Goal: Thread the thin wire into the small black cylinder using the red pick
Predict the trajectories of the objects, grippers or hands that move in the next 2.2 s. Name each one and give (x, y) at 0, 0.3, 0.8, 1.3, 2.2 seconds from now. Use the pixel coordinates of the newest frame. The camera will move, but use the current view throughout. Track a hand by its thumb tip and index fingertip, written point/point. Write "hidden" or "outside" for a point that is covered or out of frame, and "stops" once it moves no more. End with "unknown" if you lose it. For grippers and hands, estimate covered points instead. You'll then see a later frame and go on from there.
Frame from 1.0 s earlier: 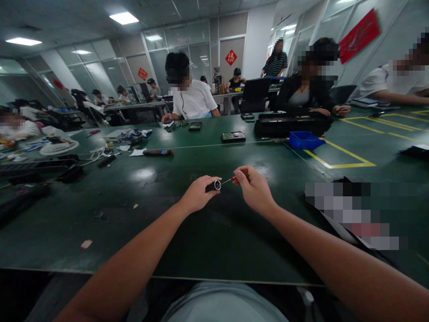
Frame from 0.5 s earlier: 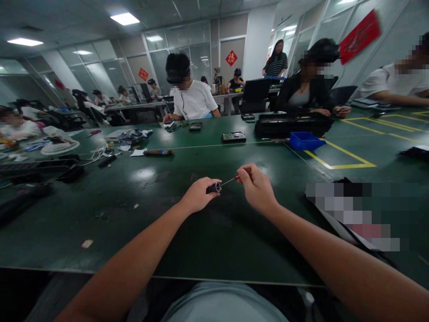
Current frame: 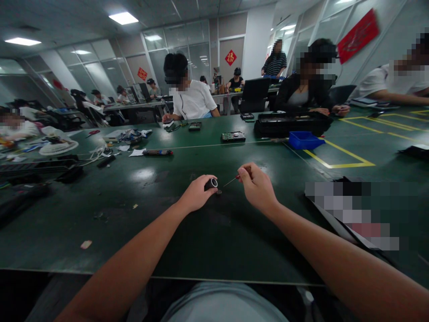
small black cylinder with silver rim: (212, 183) (204, 177) (213, 191) (211, 192) hidden
left hand: (216, 188)/(217, 179) (211, 178)/(210, 175) (216, 191)/(220, 187) (215, 193)/(217, 192) (195, 171)/(196, 171)

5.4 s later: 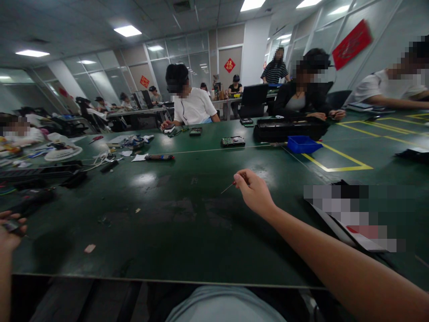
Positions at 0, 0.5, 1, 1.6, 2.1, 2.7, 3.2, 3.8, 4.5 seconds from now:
small black cylinder with silver rim: hidden hidden (41, 205) (170, 180) (225, 192) (217, 189) stops
red-handled pick: (232, 185) (232, 185) (232, 185) (232, 185) (235, 184) (240, 177) (236, 180) stops
right hand: (235, 175)/(234, 179) (235, 175)/(234, 180) (235, 176)/(233, 180) (235, 176)/(234, 181) (236, 174)/(237, 179) (250, 167)/(245, 173) (240, 171)/(238, 177) (237, 174)/(238, 180) (239, 175)/(237, 173)

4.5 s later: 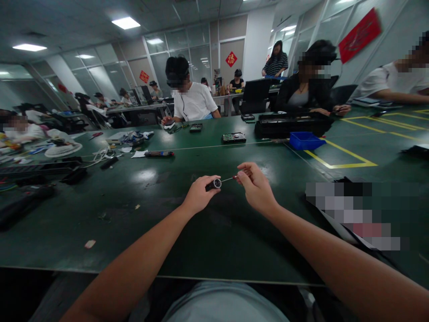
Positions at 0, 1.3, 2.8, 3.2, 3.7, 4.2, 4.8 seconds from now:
right hand: (239, 172)/(237, 170) (237, 169)/(240, 178) (245, 164)/(242, 171) (240, 168)/(238, 174) (239, 169)/(236, 175) (244, 167)/(240, 171) (242, 168)/(240, 174)

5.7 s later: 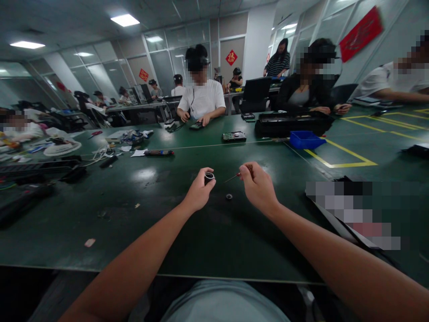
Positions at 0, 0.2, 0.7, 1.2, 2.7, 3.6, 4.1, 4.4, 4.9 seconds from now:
small black cylinder with silver rim: (209, 178) (214, 184) (187, 180) (159, 175) hidden hidden hidden hidden hidden
small black cylinder with silver rim: hidden hidden hidden hidden hidden hidden hidden (79, 188) (161, 171)
left hand: (215, 180)/(214, 172) (222, 186)/(221, 184) (230, 198)/(229, 194) (166, 164)/(164, 166) unknown

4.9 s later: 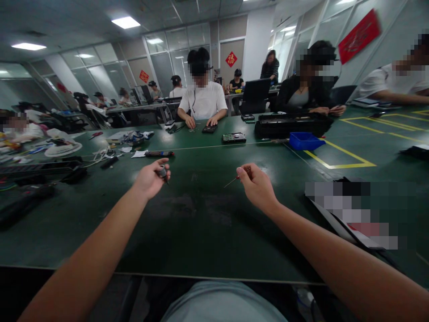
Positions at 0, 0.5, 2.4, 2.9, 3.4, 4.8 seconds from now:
small black cylinder with silver rim: (162, 172) (222, 184) (224, 189) (224, 189) (223, 187) (220, 184)
left hand: (163, 169)/(167, 160) (225, 192)/(228, 179) (229, 195)/(231, 184) (229, 195)/(231, 183) (228, 193)/(230, 182) (225, 190)/(226, 179)
right hand: (238, 168)/(238, 175) (244, 166)/(243, 167) unknown

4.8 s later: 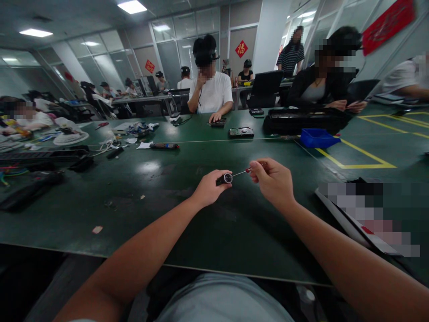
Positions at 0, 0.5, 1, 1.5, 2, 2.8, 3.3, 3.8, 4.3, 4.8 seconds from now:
right hand: (250, 161)/(249, 167) (254, 158)/(252, 167) (249, 162)/(254, 173) (248, 167)/(244, 167) (247, 164)/(246, 167) (254, 160)/(251, 165) (247, 165)/(248, 166) (244, 168)/(247, 170) (251, 162)/(246, 164) (250, 163)/(247, 167)

